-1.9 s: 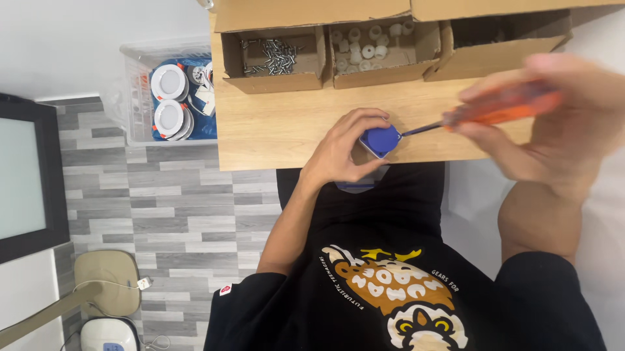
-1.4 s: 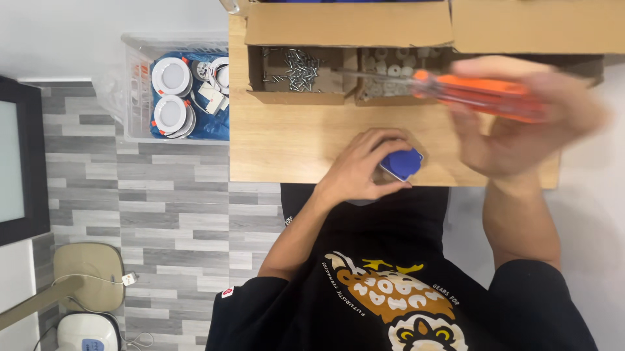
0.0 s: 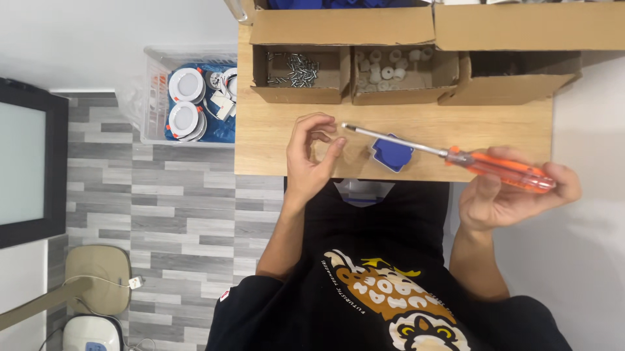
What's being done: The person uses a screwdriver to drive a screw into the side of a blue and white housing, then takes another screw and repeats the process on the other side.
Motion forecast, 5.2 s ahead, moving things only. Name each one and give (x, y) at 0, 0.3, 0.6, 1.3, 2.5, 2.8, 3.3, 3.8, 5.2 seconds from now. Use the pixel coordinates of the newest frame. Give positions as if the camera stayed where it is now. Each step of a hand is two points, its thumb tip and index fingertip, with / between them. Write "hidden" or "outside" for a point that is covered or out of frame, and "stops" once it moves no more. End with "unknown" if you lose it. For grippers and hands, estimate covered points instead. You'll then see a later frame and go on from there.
orange-handled screwdriver: (459, 158) (467, 177) (473, 181) (468, 182) (467, 175) (466, 176) (468, 172) (511, 174) (496, 123)
small silver screw: (343, 125) (355, 147) (364, 157) (358, 172) (361, 166) (361, 168) (363, 165) (380, 184) (430, 156)
left hand: (343, 139)/(331, 118) (359, 151)/(359, 139) (362, 159)/(366, 152) (365, 174)/(369, 170) (359, 170)/(358, 165) (362, 172)/(361, 168) (364, 170)/(366, 164) (385, 186)/(389, 167) (397, 179)/(406, 149)
right hand: (496, 171)/(548, 169) (506, 190)/(554, 188) (516, 193)/(561, 188) (514, 186)/(548, 179) (513, 179)/(539, 171) (514, 177)/(538, 170) (513, 175)/(538, 168) (551, 174)/(602, 149) (496, 132)/(552, 71)

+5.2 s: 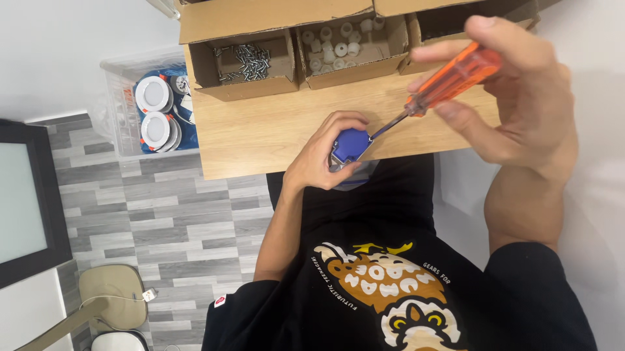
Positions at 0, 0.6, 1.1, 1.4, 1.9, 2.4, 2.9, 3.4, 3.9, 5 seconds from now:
orange-handled screwdriver: (432, 94) (426, 99) (420, 110) (420, 112) (414, 115) (415, 114) (415, 113) (418, 116) (417, 117) (412, 129)
right hand: (438, 102)/(475, 26) (376, 114)/(441, 43) (411, 121)/(427, 53) (381, 121)/(431, 54) (414, 132)/(421, 70) (418, 130)/(422, 65) (388, 129)/(420, 64) (411, 118)/(419, 78) (393, 132)/(424, 78) (368, 142)/(421, 101)

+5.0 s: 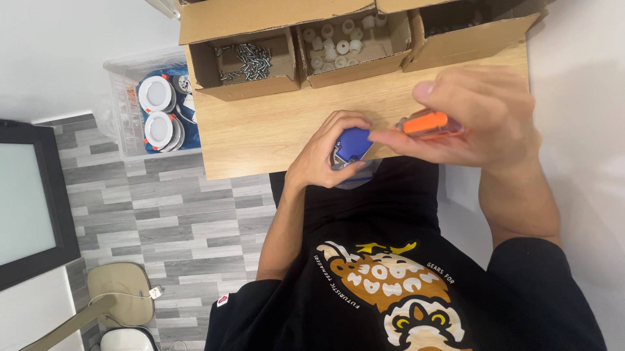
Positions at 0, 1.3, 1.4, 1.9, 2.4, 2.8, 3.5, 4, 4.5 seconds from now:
orange-handled screwdriver: (416, 126) (415, 135) (415, 138) (409, 131) (410, 138) (404, 126) (399, 113) (402, 59) (293, 45)
right hand: (371, 139)/(424, 97) (436, 138)/(409, 111) (421, 147)/(411, 119) (366, 147)/(418, 102) (421, 137)/(410, 115) (380, 154)/(404, 98) (383, 125)/(405, 71) (449, 46)/outside (306, 53)/(308, 28)

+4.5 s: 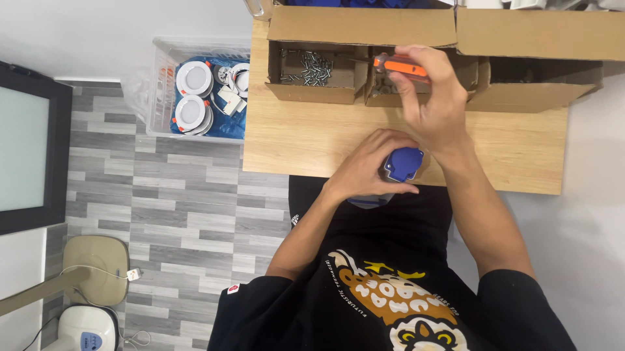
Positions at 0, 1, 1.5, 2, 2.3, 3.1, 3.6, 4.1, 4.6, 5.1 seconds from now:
orange-handled screwdriver: (389, 64) (437, 85) (492, 152) (495, 166) (505, 169) (555, 182) (546, 169) (501, 173) (484, 178) (484, 178)
small silver screw: hidden (347, 65) (369, 125) (375, 139) (387, 148) (434, 186) (446, 180) (445, 179) (433, 178) (437, 178)
left hand: (417, 195)/(418, 146) (401, 161)/(401, 133) (364, 137)/(361, 115) (375, 144)/(374, 135) (382, 154)/(385, 148) (417, 197)/(425, 157) (414, 189)/(424, 154) (416, 194)/(424, 147) stops
right hand: (395, 73)/(411, 53) (464, 96)/(501, 84) (547, 169)/(586, 157) (549, 177)/(584, 171) (564, 180)/(601, 168) (598, 187)/outside (568, 173)/outside (511, 180)/(555, 142) (440, 172)/(498, 167) (482, 189)/(469, 163)

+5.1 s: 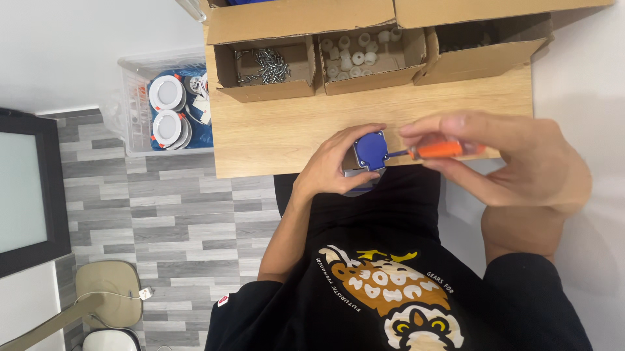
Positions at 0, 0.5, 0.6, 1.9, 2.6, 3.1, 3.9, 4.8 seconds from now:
orange-handled screwdriver: (430, 149) (434, 137) (432, 138) (430, 151) (432, 150) (429, 148) stops
right hand: (432, 161)/(412, 137) (387, 153)/(450, 100) (400, 149)/(447, 101) (427, 172)/(434, 133) (456, 167)/(447, 122) (397, 172)/(434, 121) (410, 163)/(432, 122) (405, 159)/(432, 125)

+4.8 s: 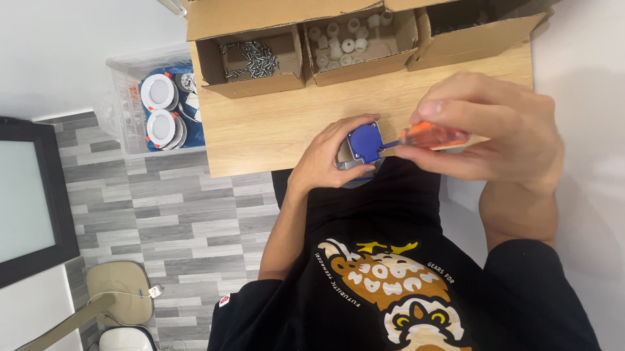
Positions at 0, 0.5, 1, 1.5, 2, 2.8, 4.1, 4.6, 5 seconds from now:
orange-handled screwdriver: (420, 137) (418, 140) (419, 145) (413, 140) (416, 138) (505, 140) (420, 167) (424, 175) (423, 173)
blue and white housing: (364, 143) (364, 143) (364, 143) (364, 143) (363, 142) (364, 144) (375, 162) (376, 166) (371, 161)
left hand: (375, 168)/(373, 119) (373, 168)/(373, 119) (375, 167)/(374, 119) (374, 167)/(374, 120) (375, 167)/(373, 119) (379, 169)/(372, 123) (377, 190)/(377, 145) (372, 175)/(372, 140) (371, 185)/(363, 138)
right hand: (397, 151)/(421, 115) (377, 159)/(420, 107) (399, 159)/(412, 122) (384, 174)/(410, 110) (408, 169)/(421, 117) (504, 125)/(556, 72) (394, 176)/(396, 134) (389, 186)/(397, 142) (404, 181)/(401, 134)

